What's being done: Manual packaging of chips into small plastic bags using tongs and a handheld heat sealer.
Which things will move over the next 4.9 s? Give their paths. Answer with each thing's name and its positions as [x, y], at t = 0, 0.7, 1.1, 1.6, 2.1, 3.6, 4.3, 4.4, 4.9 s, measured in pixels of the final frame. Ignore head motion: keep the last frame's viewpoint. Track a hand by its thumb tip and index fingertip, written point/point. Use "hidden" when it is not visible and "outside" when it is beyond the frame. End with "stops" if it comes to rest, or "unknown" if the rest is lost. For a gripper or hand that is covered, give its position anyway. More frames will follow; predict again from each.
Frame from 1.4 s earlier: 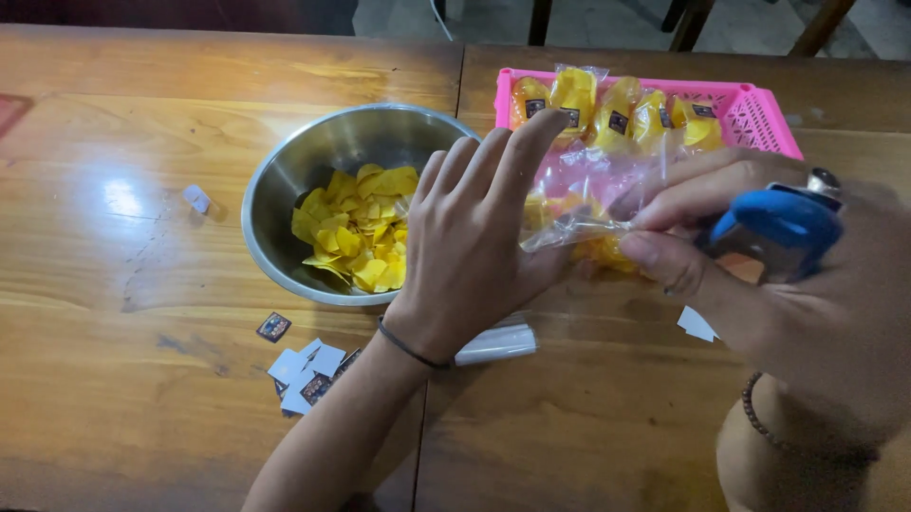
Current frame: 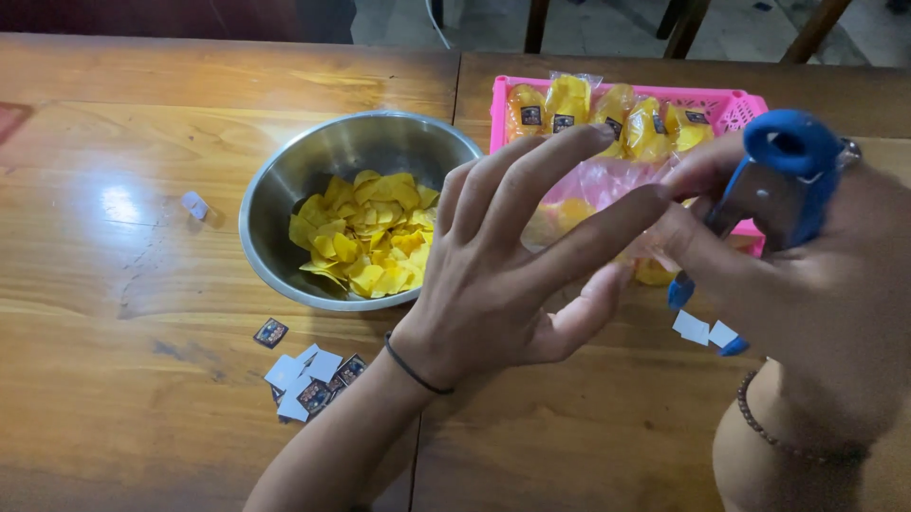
blue-tipped metal tongs: [754, 206] [742, 202] [736, 190] [695, 220] [695, 202] [802, 201] [824, 262] [826, 268] [769, 249]
clear plastic bag: [615, 220] [621, 241] [636, 260] [627, 288] [620, 297] [642, 257] [640, 194] [643, 208] [718, 389]
left hand: [610, 246]/[656, 203] [606, 230]/[612, 235] [601, 308]/[615, 313] [618, 301]/[642, 307] [635, 338]/[659, 318] [638, 285]/[595, 144] [609, 264]/[583, 167] [628, 280]/[603, 199] [657, 425]/[691, 352]
right hand: [641, 207]/[664, 198] [646, 202]/[671, 212] [666, 193]/[675, 222] [636, 263]/[633, 212] [649, 237]/[649, 214] [657, 198]/[703, 193] unknown

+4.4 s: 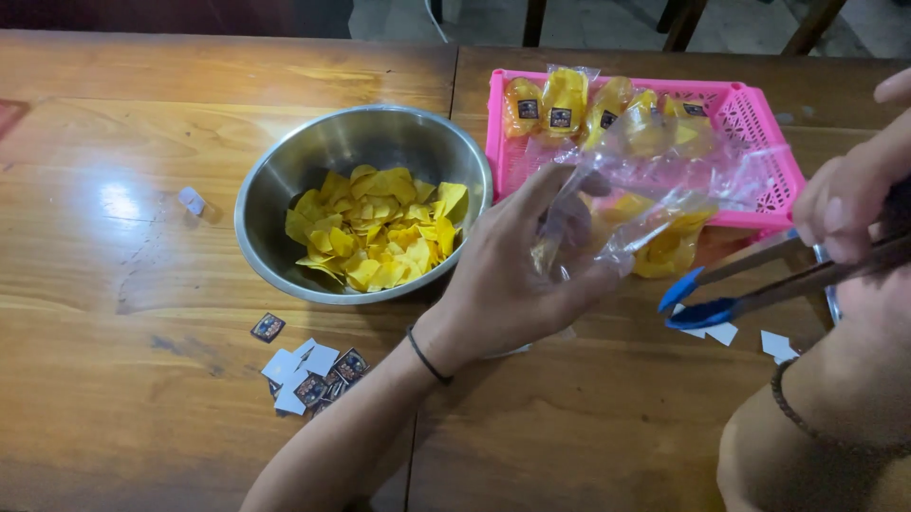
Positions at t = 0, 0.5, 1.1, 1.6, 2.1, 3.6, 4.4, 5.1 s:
blue-tipped metal tongs: [826, 259] [766, 238] [766, 192] [749, 192] [752, 207] [763, 200] [783, 153] [804, 158]
clear plastic bag: [641, 199] [715, 381] [687, 352] [683, 349] [692, 363] [691, 373] [646, 274] [545, 303]
left hand: [625, 271]/[600, 190] [655, 416]/[689, 344] [670, 413]/[656, 369] [665, 427]/[649, 379] [669, 452]/[656, 396] [661, 466]/[659, 415] [624, 360]/[642, 285] [547, 358]/[539, 263]
right hand: outside/[867, 187] outside/[862, 127] [900, 141]/[799, 95] [760, 274]/[663, 177] [727, 303]/[648, 231] [724, 312]/[663, 224] [843, 167]/[786, 90] outside/[838, 79]

